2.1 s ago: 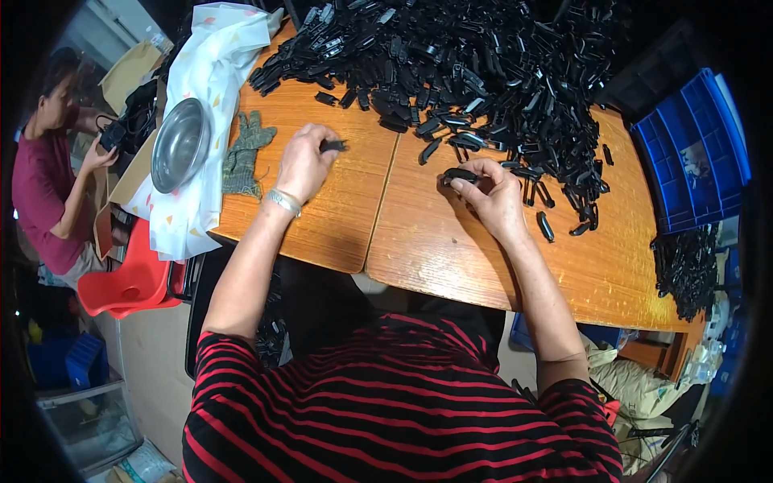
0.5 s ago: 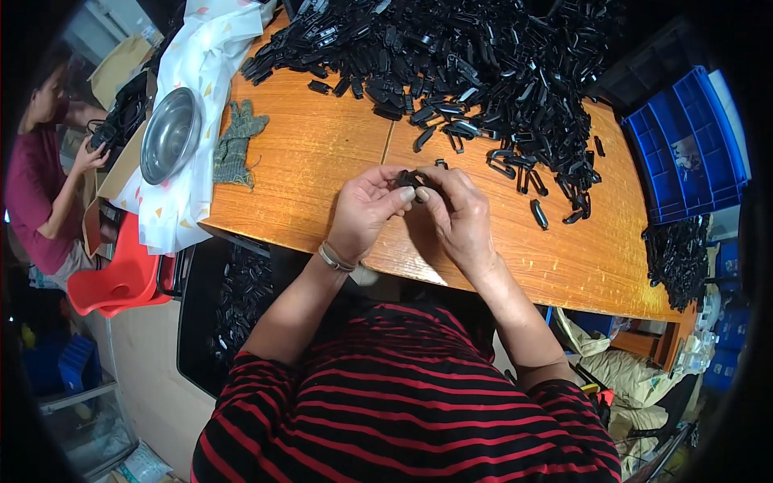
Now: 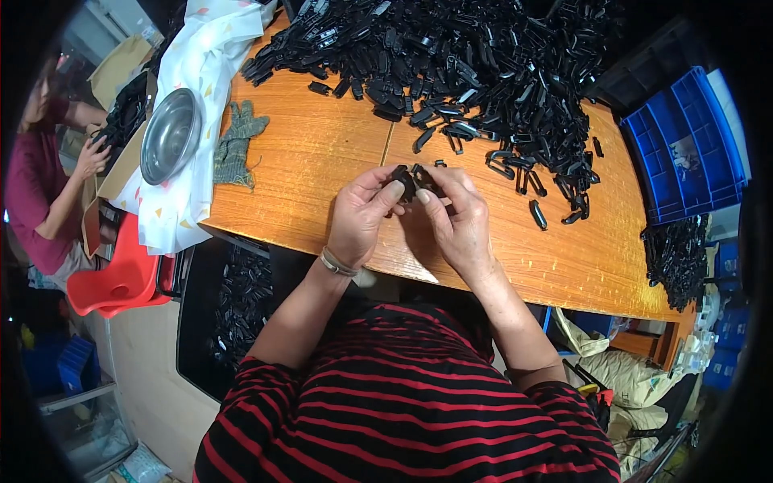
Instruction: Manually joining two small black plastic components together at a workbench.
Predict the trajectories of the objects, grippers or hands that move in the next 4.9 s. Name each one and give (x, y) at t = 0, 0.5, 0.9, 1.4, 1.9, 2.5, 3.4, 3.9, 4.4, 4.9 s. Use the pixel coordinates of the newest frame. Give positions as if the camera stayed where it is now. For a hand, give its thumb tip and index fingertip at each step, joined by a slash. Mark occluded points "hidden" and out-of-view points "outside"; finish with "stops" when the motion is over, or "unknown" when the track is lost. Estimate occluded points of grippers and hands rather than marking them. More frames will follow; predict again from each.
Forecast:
black plastic buckle insert: (402, 182) (403, 183) (397, 195) (365, 223) hidden hidden hidden hidden hidden hidden
black plastic buckle frame: (425, 180) (420, 194) (405, 205) (366, 229) hidden hidden hidden hidden hidden hidden
black plastic buckle frame: (441, 165) (441, 165) (441, 165) (441, 165) (446, 175) (446, 193) (430, 162) (423, 178) (394, 214) hidden
black plastic buckle insert: (386, 115) (386, 115) (386, 115) (386, 115) (386, 115) (387, 120) (412, 159) (408, 171) (388, 206) hidden
left hand: (397, 185)/(404, 168) (397, 190)/(403, 167) (400, 200)/(405, 183) (355, 194)/(374, 224) (275, 203)/(273, 201) (384, 116)/(380, 113) (405, 168)/(408, 149) (400, 179)/(405, 159) (383, 184)/(396, 201) (259, 232)/(258, 219)
right hand: (420, 194)/(423, 170) (415, 203)/(416, 184) (400, 217)/(409, 197) (353, 241)/(363, 196) (438, 186)/(448, 166) (451, 191)/(451, 187) (425, 172)/(433, 158) (415, 187)/(423, 173) (371, 223)/(390, 184) (408, 161)/(418, 144)

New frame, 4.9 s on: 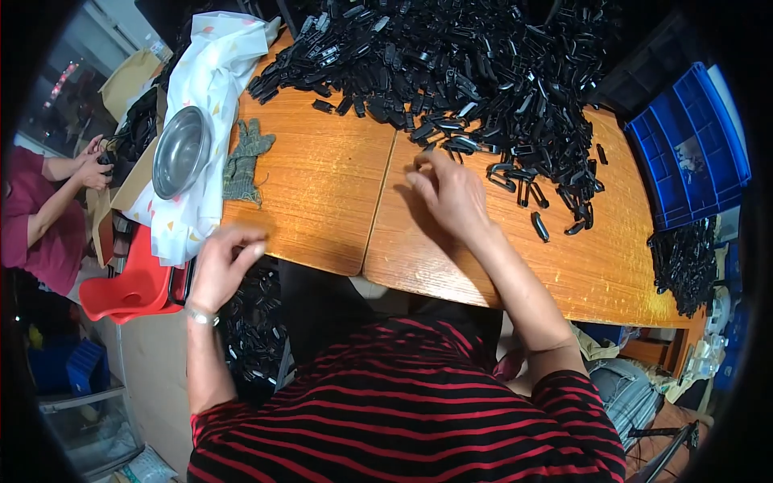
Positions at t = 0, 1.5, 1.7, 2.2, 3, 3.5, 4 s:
black plastic buckle frame: (425, 153) (424, 208) (425, 208) (416, 182) (402, 204) (360, 234) hidden
black plastic buckle insert: hidden (370, 169) (369, 168) (394, 179) (394, 196) (357, 227) hidden
left hand: (265, 247)/(264, 234) (366, 168)/(363, 160) (367, 171)/(365, 161) (386, 180)/(391, 166) (392, 200)/(398, 183) (344, 205)/(358, 223) (345, 175)/(342, 165)
right hand: (408, 177)/(418, 159) (427, 216)/(436, 204) (426, 217)/(436, 203) (415, 193)/(424, 182) (396, 209)/(409, 190) (357, 242)/(366, 206) (450, 158)/(460, 154)

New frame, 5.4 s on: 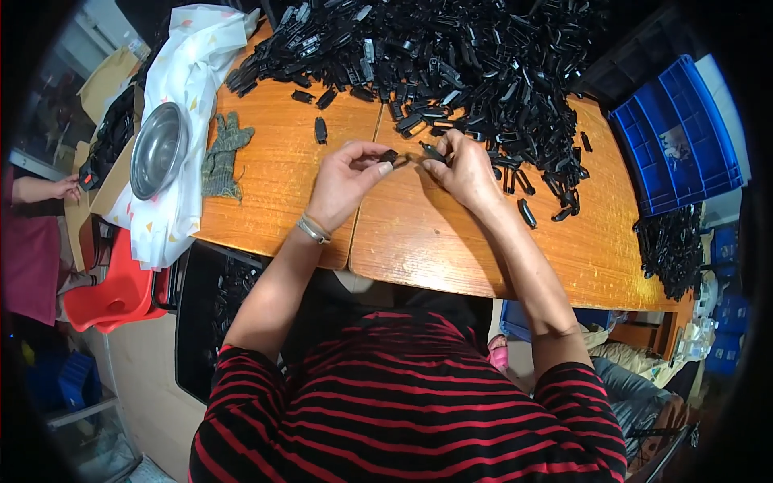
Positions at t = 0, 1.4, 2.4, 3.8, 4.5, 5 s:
black plastic buckle insert: (385, 158) (364, 212) hidden hidden hidden hidden
black plastic buckle insert: (320, 129) (320, 129) (326, 128) (336, 217) hidden hidden
black plastic buckle frame: (434, 153) (367, 220) hidden hidden hidden hidden
black plastic buckle frame: (400, 162) (400, 162) (378, 143) (340, 224) hidden hidden
left hand: (388, 167)/(388, 151) (350, 185)/(370, 205) (318, 131)/(326, 119) (324, 196)/(342, 215) (331, 164)/(334, 158) (367, 163)/(383, 157)
right hand: (427, 163)/(445, 156) (347, 232)/(361, 190) (373, 149)/(376, 141) (325, 232)/(335, 195) (404, 153)/(399, 141) (399, 181)/(393, 173)

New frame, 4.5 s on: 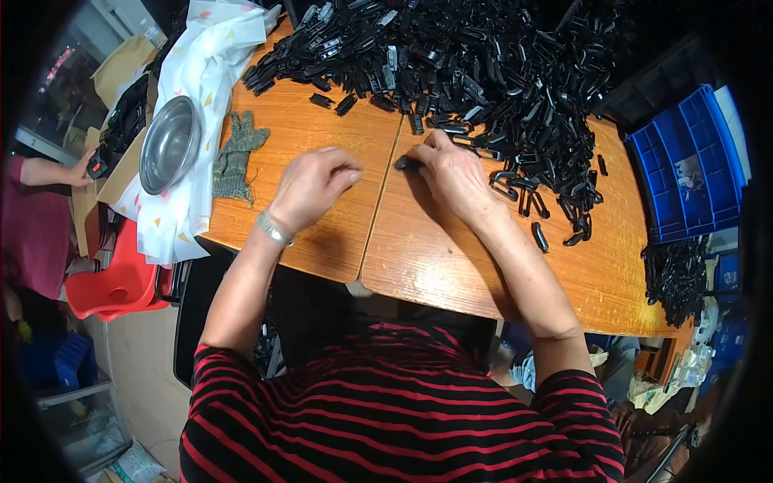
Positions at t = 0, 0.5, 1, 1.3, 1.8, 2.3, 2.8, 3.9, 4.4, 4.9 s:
black plastic buckle insert: (405, 162) (410, 171) (406, 168) (397, 180) (398, 173) (400, 180) (385, 216) hidden hidden hidden
black plastic buckle frame: hidden (404, 195) (443, 191) (448, 201) (427, 181) (415, 189) (387, 224) hidden hidden hidden
black plastic buckle insert: (417, 123) (417, 123) (417, 123) (417, 123) (417, 123) (417, 123) (417, 123) (421, 115) (396, 152) (408, 171)
black plastic buckle frame: (466, 151) (466, 151) (466, 151) (466, 151) (466, 151) (466, 151) (466, 151) hidden (437, 197) (427, 171)
left hand: (349, 173)/(352, 167) (385, 175)/(402, 170) (387, 180)/(400, 174) (390, 178)/(391, 168) (396, 181)/(399, 164) (397, 191)/(403, 172) (376, 197)/(393, 213) (411, 126)/(423, 120) (401, 159)/(394, 143) (415, 185)/(405, 165)
right hand: (423, 166)/(418, 154) (416, 195)/(410, 186) (438, 204)/(434, 175) (449, 212)/(453, 195) (427, 196)/(432, 179) (413, 200)/(417, 183) (368, 238)/(385, 202) (454, 165)/(468, 157) (439, 197)/(451, 190) (423, 181)/(435, 174)

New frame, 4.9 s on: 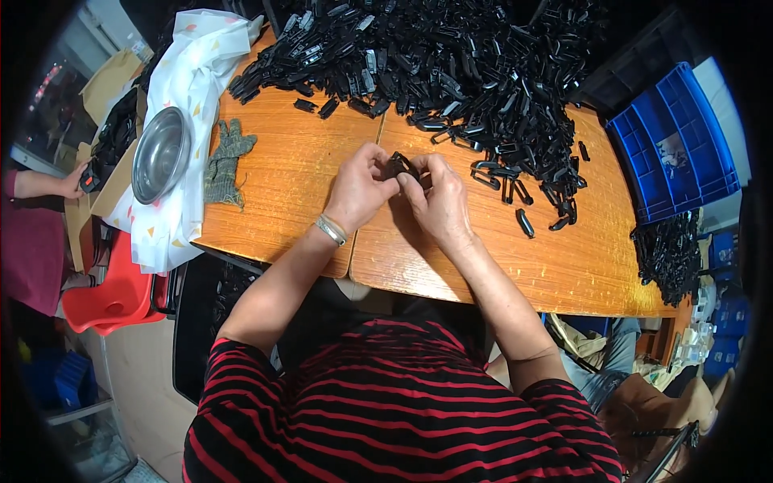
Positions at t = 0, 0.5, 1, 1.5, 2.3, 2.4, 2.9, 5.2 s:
black plastic buckle insert: (389, 168) (390, 172) (392, 174) (381, 199) hidden hidden hidden hidden
black plastic buckle frame: (406, 165) (407, 167) (405, 181) (384, 207) hidden hidden hidden hidden
black plastic buckle insert: hidden hidden hidden hidden hidden hidden (400, 180) (387, 197)
black plastic buckle frame: hidden hidden hidden hidden hidden hidden (417, 179) (402, 210)
left hand: (397, 181)/(386, 163) (387, 178)/(392, 162) (387, 181)/(390, 166) (372, 178)/(391, 193) (259, 254)/(262, 242) (265, 251)/(269, 239) (365, 164)/(361, 152) (378, 186)/(388, 172)
right hand: (404, 177)/(416, 169) (408, 178)/(413, 166) (402, 189)/(406, 177) (372, 217)/(388, 181) (429, 123)/(417, 98) (424, 132)/(409, 106) (421, 165)/(419, 157) (387, 220)/(387, 165)

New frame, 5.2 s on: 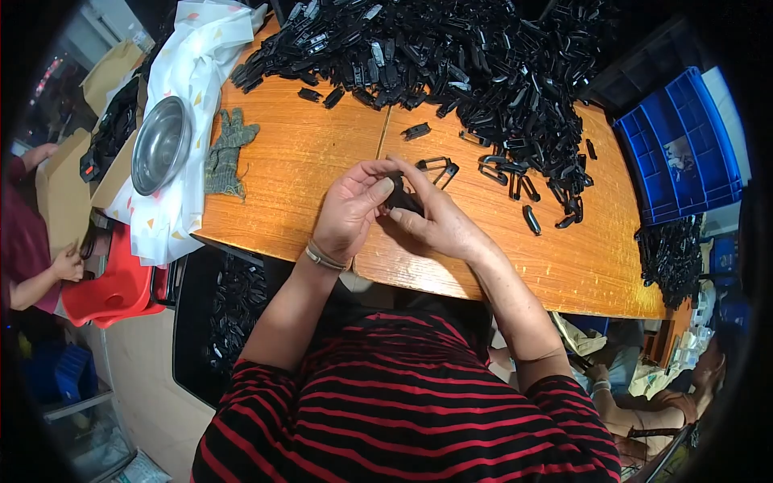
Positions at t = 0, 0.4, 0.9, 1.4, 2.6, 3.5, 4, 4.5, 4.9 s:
black plastic buckle frame: (408, 203) (409, 204) (414, 181) (405, 189) hidden hidden hidden hidden hidden
black plastic buckle insert: (415, 132) (415, 132) (415, 132) (415, 132) (415, 132) (394, 133) (415, 172) (421, 188) (407, 173)
black plastic buckle frame: (446, 176) (446, 176) (446, 176) (446, 176) (445, 171) (448, 188) (428, 165) (429, 166) (425, 173)
left hand: (385, 178)/(395, 164) (385, 180)/(388, 157) (382, 183)/(385, 165) (388, 189)/(394, 173) (348, 160)/(341, 149) (400, 138)/(392, 128) (405, 162)/(411, 153) (407, 185)/(419, 169) (402, 183)/(406, 163)
right hand: (393, 213)/(394, 156) (409, 190)/(397, 197) (411, 193)/(418, 182) (403, 198)/(409, 180) (449, 187)/(445, 172) (442, 198)/(452, 184) (422, 171)/(431, 154) (423, 176)/(430, 155) (420, 184)/(427, 166)

